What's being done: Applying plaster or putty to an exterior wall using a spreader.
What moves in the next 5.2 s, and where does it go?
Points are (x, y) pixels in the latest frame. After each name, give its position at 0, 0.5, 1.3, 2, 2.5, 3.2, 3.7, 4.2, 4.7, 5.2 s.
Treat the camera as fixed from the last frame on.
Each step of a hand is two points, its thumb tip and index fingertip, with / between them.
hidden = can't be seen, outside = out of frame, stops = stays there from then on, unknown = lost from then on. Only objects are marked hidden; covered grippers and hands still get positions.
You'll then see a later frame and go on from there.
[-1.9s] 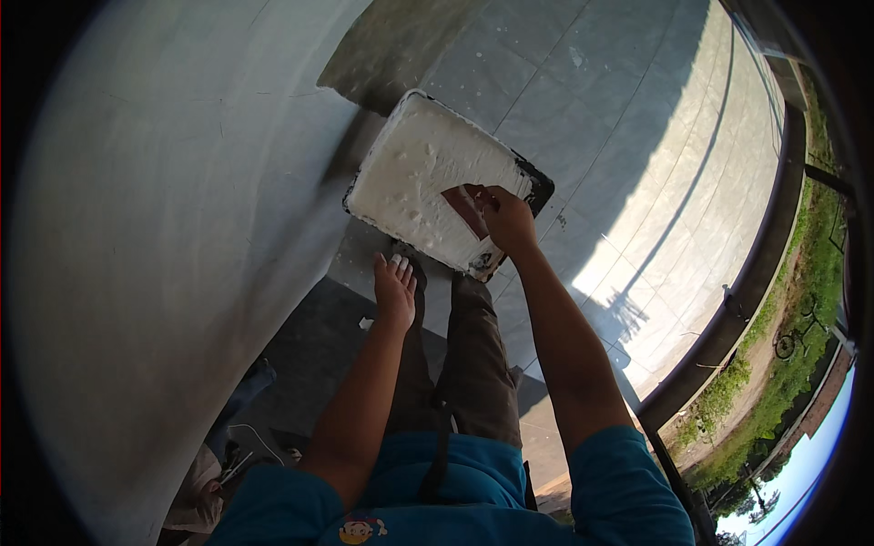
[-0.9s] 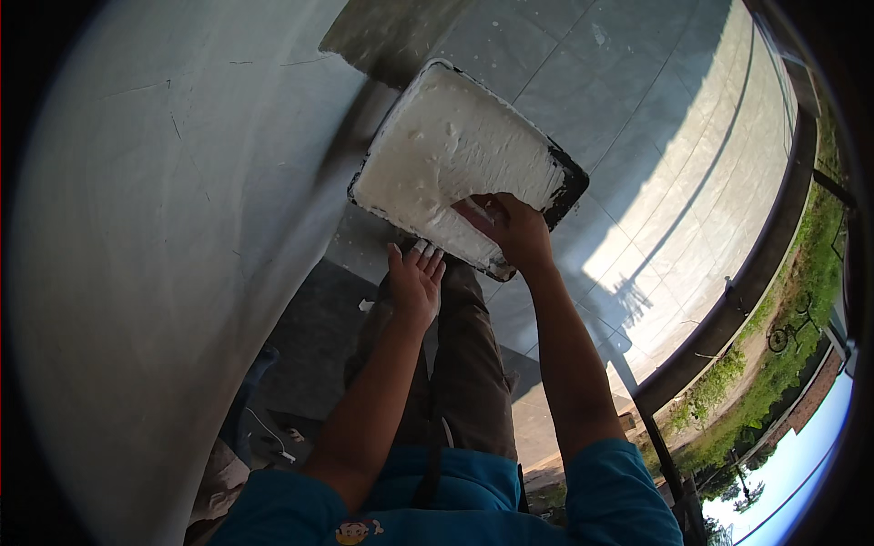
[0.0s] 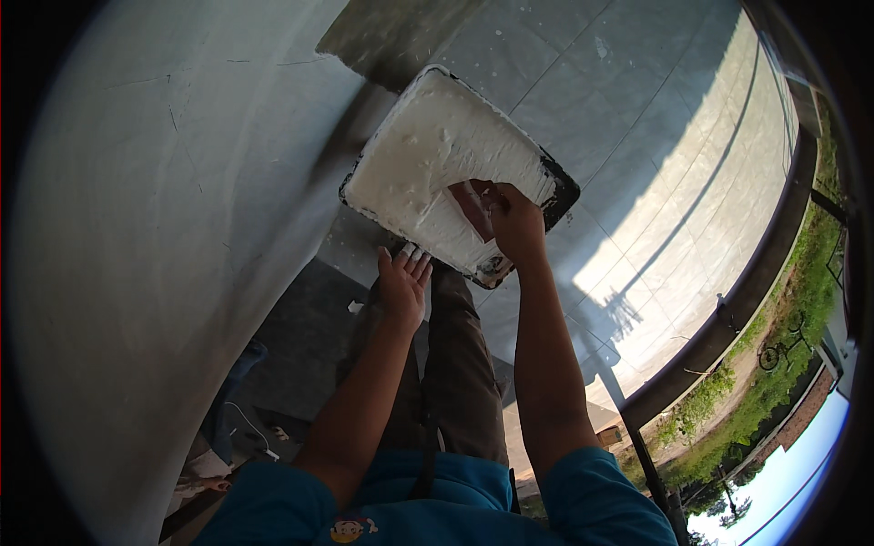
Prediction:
red plastic putty spreader: (474, 207) (454, 215) (463, 232) (471, 237) (485, 210) (472, 215) (500, 196) (474, 218) (452, 233) (494, 207)
right hand: (486, 200)/(487, 188) (477, 215)/(475, 198) (483, 223)/(485, 208) (488, 224)/(489, 209) (508, 205)/(509, 189) (488, 216)/(485, 200) (518, 197)/(517, 181) (498, 226)/(495, 206) (473, 235)/(468, 216) (513, 205)/(514, 190)

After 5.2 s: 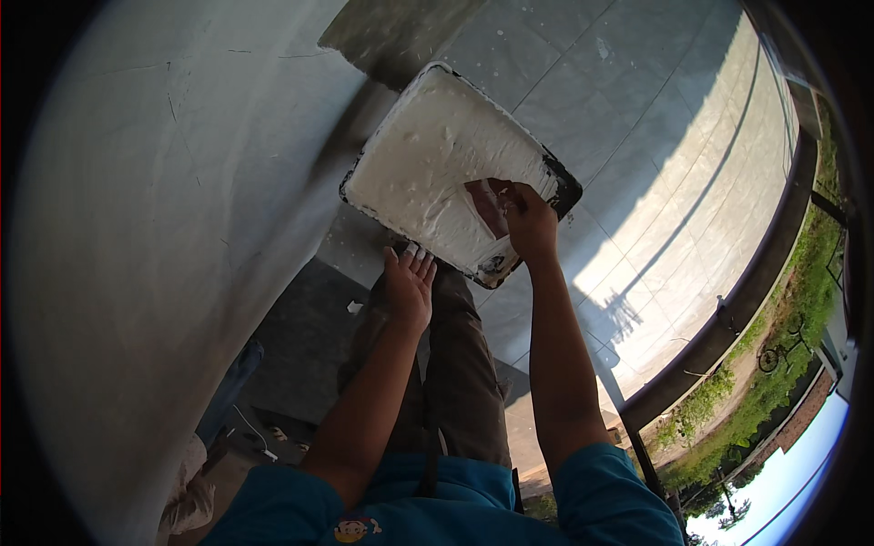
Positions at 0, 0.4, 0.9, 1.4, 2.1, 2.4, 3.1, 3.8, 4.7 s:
red plastic putty spreader: (489, 206) (451, 237) (455, 218) (479, 220) (483, 214) (491, 222) (493, 214) (502, 218) (568, 128)
right hand: (508, 204)/(509, 188) (472, 233)/(468, 216) (481, 221)/(477, 205) (494, 228)/(495, 215) (504, 231)/(509, 223) (503, 236)/(507, 226) (506, 232)/(510, 222) (513, 238)/(518, 226) (640, 209)/(600, 89)

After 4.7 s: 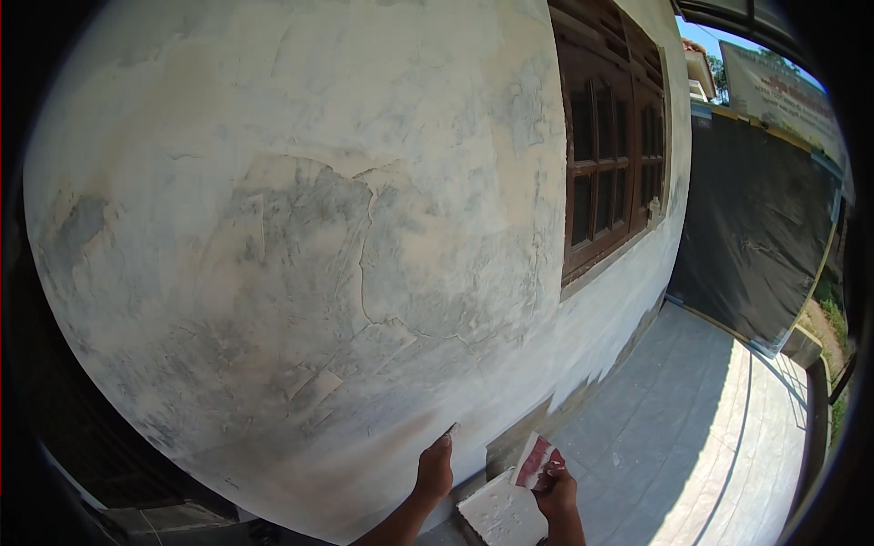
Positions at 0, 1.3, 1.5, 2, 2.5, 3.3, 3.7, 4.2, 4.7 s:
red plastic putty spreader: (537, 461) (353, 243) (304, 295) (346, 251) (395, 211) (362, 231) (419, 239) (398, 290) (305, 355)
left hand: (447, 438)/(453, 431) (231, 353)/(210, 306) (227, 354)/(208, 308) unknown
right hand: (550, 472)/(545, 456) (336, 290)/(335, 249) (319, 339)/(315, 299) (338, 298)/(330, 264) (385, 260)/(386, 224) (363, 275)/(352, 245) (425, 292)/(425, 259) (406, 338)/(402, 305) (313, 392)/(306, 364)

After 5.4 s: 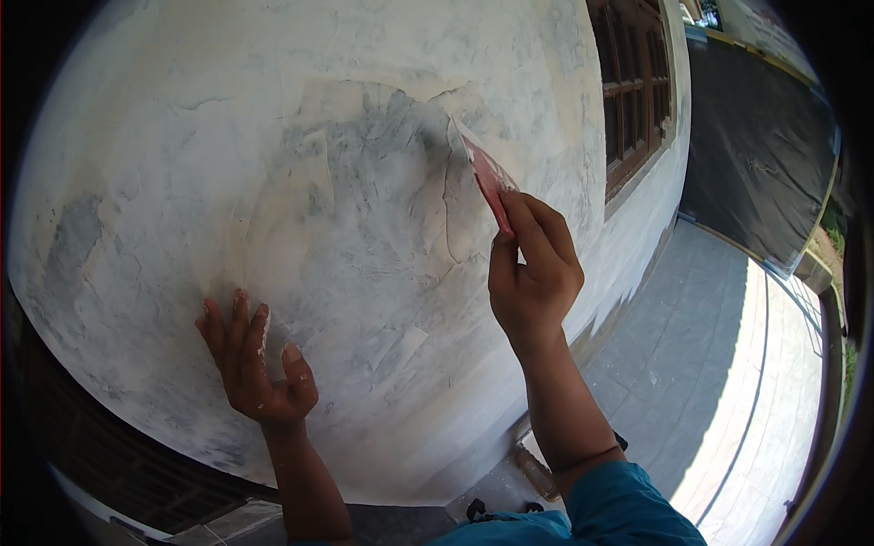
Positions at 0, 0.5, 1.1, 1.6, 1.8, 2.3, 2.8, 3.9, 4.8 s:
red plastic putty spreader: (488, 175) (464, 195) (471, 123) (478, 87) (366, 185) (477, 102) (508, 159) (510, 196) (419, 278)
right hand: (495, 245)/(494, 207) (483, 252)/(478, 217) (489, 183)/(483, 146) (499, 149)/(492, 112) (402, 235)/(378, 205) (494, 164)/(489, 128) (512, 221)/(514, 190) (521, 245)/(520, 216) (431, 308)/(423, 285)

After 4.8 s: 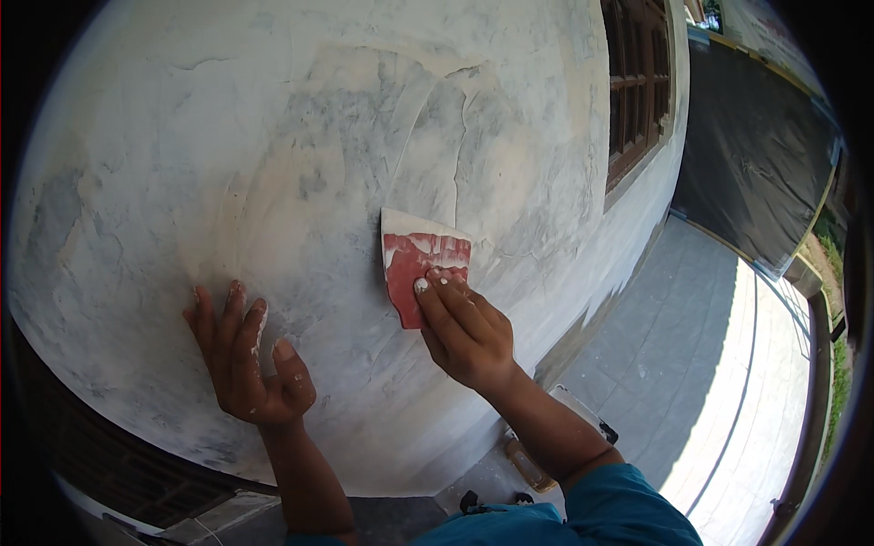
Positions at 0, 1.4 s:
red plastic putty spreader: (423, 263) (525, 176)
right hand: (435, 295)/(428, 270) (531, 230)/(534, 200)

